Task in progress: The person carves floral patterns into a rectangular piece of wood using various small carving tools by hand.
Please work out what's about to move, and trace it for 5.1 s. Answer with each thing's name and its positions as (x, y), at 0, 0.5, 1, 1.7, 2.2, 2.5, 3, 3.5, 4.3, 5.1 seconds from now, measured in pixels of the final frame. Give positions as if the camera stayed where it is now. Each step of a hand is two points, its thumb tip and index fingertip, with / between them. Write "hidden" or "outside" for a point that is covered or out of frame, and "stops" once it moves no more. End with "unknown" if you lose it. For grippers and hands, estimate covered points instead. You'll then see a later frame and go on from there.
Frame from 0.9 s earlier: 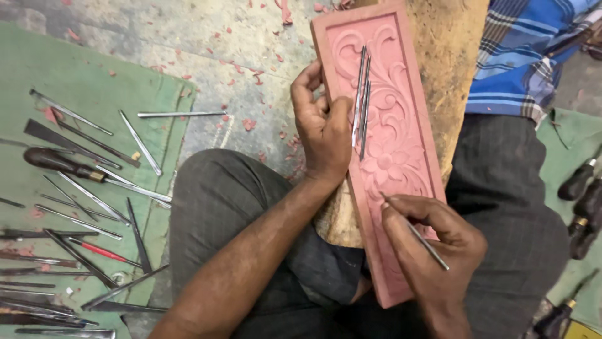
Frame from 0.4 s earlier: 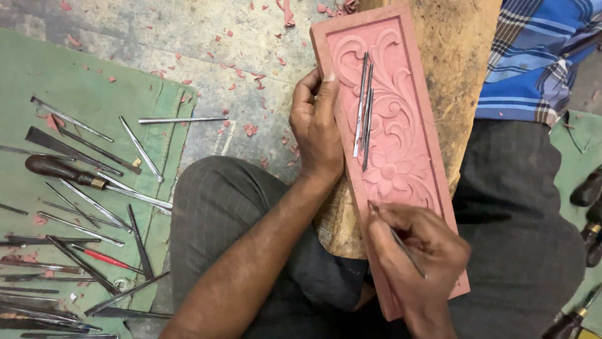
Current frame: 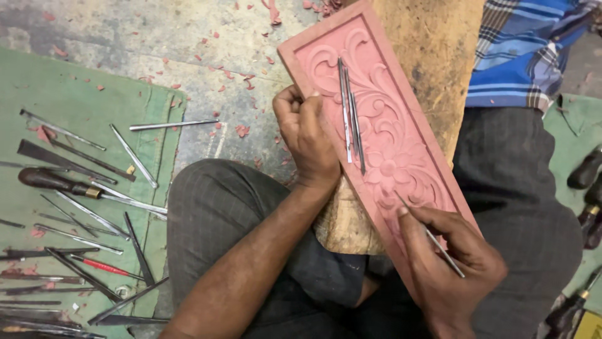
pink carved wooden panel: (380, 153) (399, 159) (395, 157) stops
thin metal carving chisel: (432, 237) (417, 233) (414, 240) (408, 241) (405, 238) (402, 235) (413, 229) (406, 230) (409, 231) (411, 232)
left hand: (312, 97)/(311, 88) (382, 115)/(281, 49) (356, 84)/(286, 33) (329, 68)/(284, 28) (330, 69)/(285, 30) (328, 72)/(285, 31) (331, 72)/(286, 30) (329, 70)/(283, 31) stops
right hand: (408, 213)/(417, 206) (401, 223)/(411, 212) (397, 225)/(404, 215) (397, 230)/(405, 222) (395, 234)/(398, 218) (391, 230)/(395, 215) (405, 231)/(407, 213) (397, 234)/(395, 214) (403, 235)/(398, 217) (407, 237)/(401, 217)

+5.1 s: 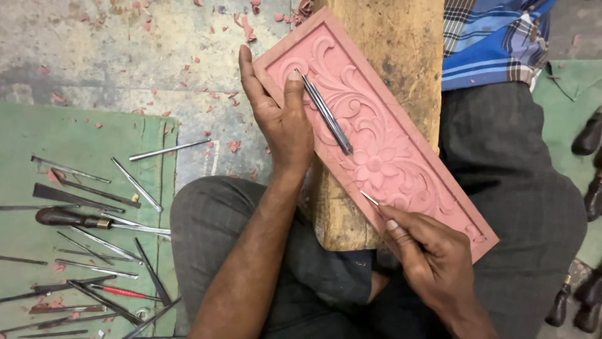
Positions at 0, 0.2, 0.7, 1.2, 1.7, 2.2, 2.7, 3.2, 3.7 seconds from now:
thin metal carving chisel: (397, 219) (395, 217) (403, 211) (384, 231) (380, 231) (395, 221) (393, 229) (390, 227) (394, 232)
left hand: (294, 76)/(244, 46) (292, 75)/(243, 46) (292, 77)/(241, 47) (287, 81)/(237, 54) (288, 82)/(238, 55) stops
right hand: (394, 225)/(386, 206) (389, 225)/(380, 204) (401, 222)/(394, 200) (377, 232)/(377, 209) (373, 230)/(374, 207) (391, 227)/(391, 201) (389, 233)/(384, 209) (385, 230)/(380, 207) (394, 235)/(387, 208)

